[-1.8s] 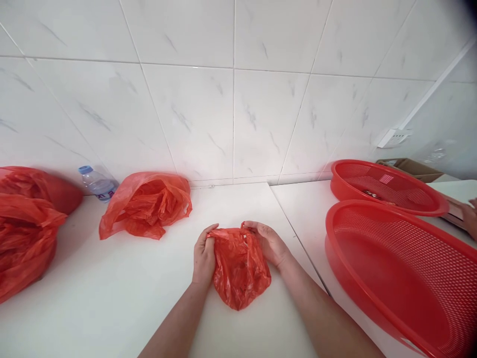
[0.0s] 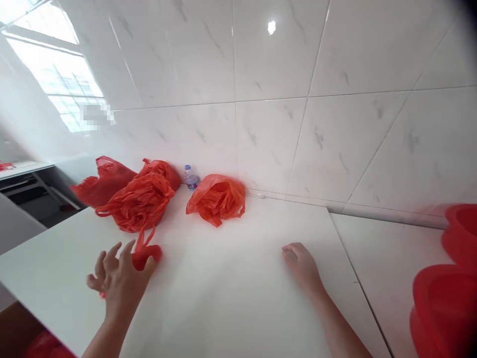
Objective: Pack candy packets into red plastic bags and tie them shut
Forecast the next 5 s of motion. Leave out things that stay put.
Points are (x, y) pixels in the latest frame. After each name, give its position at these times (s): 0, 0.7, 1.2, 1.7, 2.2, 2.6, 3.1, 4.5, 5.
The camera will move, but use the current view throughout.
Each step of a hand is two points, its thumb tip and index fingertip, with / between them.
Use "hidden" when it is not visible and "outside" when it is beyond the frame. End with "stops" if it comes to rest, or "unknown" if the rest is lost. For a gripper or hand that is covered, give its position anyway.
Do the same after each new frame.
red bag holding spare bags: (218, 199) (219, 197) (225, 212) (242, 227) (248, 214) (243, 204) stops
red plastic bag: hidden hidden hidden (267, 251) (289, 245) (305, 240) (292, 239) hidden (325, 292)
crumpled empty red plastic bag: hidden hidden hidden hidden (254, 275) (245, 239) (224, 226) (230, 239) (233, 242)

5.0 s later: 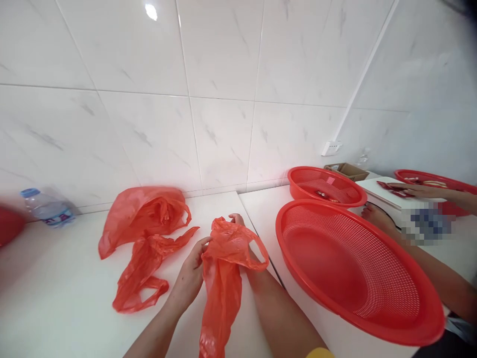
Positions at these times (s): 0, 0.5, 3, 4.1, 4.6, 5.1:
red bag holding spare bags: (145, 216) (145, 216) (145, 216) (130, 212) (114, 222) (114, 222)
red plastic bag: (226, 264) (211, 250) (217, 306) (208, 313) (203, 317) (206, 309)
crumpled empty red plastic bag: (145, 266) (145, 266) (150, 288) (108, 226) hidden hidden
left hand: (215, 258)/(214, 237) (190, 256)/(192, 237) (136, 335)/(148, 295) (130, 221)/(119, 219) unknown

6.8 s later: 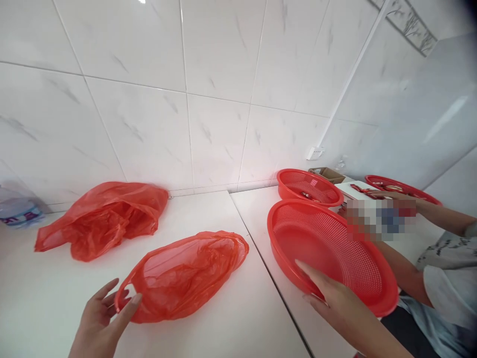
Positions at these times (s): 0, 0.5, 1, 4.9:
right hand: (307, 289)/(296, 261) (327, 246)/(320, 235) (286, 192)/(289, 194) unknown

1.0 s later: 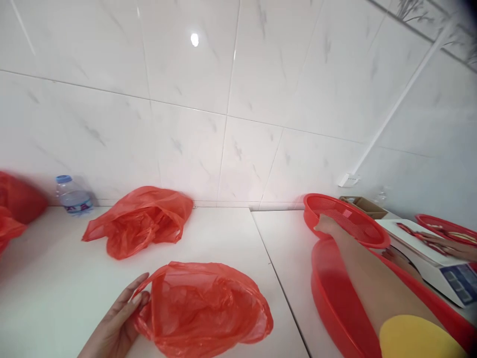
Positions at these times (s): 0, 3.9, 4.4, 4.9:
red plastic bag: (205, 308) hidden hidden (214, 288)

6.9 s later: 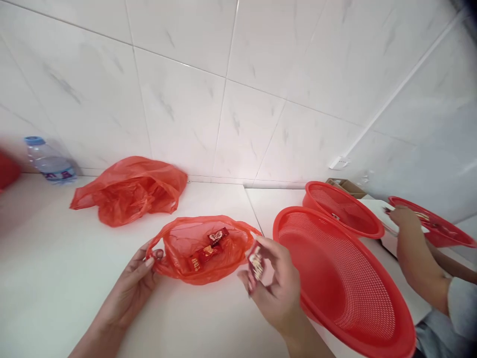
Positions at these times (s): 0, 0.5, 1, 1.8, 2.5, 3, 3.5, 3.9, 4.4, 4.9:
red plastic bag: (205, 250) (206, 249) (207, 250) (210, 273) (203, 262) (210, 224) (208, 231) stops
red candy packet: (257, 265) (237, 249) (237, 249) hidden hidden hidden hidden hidden hidden hidden
left hand: (155, 258)/(156, 240) (154, 256)/(156, 238) (153, 258)/(154, 240) (108, 184)/(91, 147) (182, 260)/(192, 241) (183, 213)/(186, 212) (188, 215)/(193, 213) (187, 216)/(193, 213) (187, 217)/(189, 215) (186, 217)/(188, 216)
right hand: (243, 270)/(253, 237) (257, 285)/(253, 287) (257, 271)/(272, 247) (304, 214)/(302, 214) (223, 244)/(219, 235) (230, 215)/(229, 212) (226, 214)/(220, 213) (230, 214)/(227, 214) (228, 213)/(225, 214) (239, 207)/(222, 217)

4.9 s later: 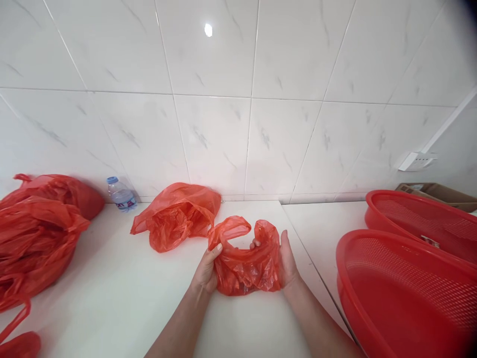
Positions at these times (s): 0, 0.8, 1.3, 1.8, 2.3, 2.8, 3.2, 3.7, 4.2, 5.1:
red plastic bag: (247, 265) (246, 264) (248, 271) (253, 272) (248, 278) (253, 285) (257, 284) (254, 278) (255, 281) (260, 250)
left hand: (224, 244)/(225, 242) (223, 245)/(223, 239) (220, 244)/(226, 242) (229, 245)/(235, 245) (234, 248)/(235, 246) (247, 258)/(248, 253) (249, 261)/(247, 245) (237, 249)/(236, 252) (248, 261)/(249, 265) (212, 243)/(216, 249)
right hand: (281, 231)/(262, 245) (274, 236)/(266, 229) (269, 247)/(259, 236) (272, 236)/(276, 249) (247, 253)/(240, 234) (247, 255)/(254, 267) (247, 244)/(254, 257) (268, 238)/(246, 243) (259, 253)/(252, 249) (287, 231)/(289, 224)

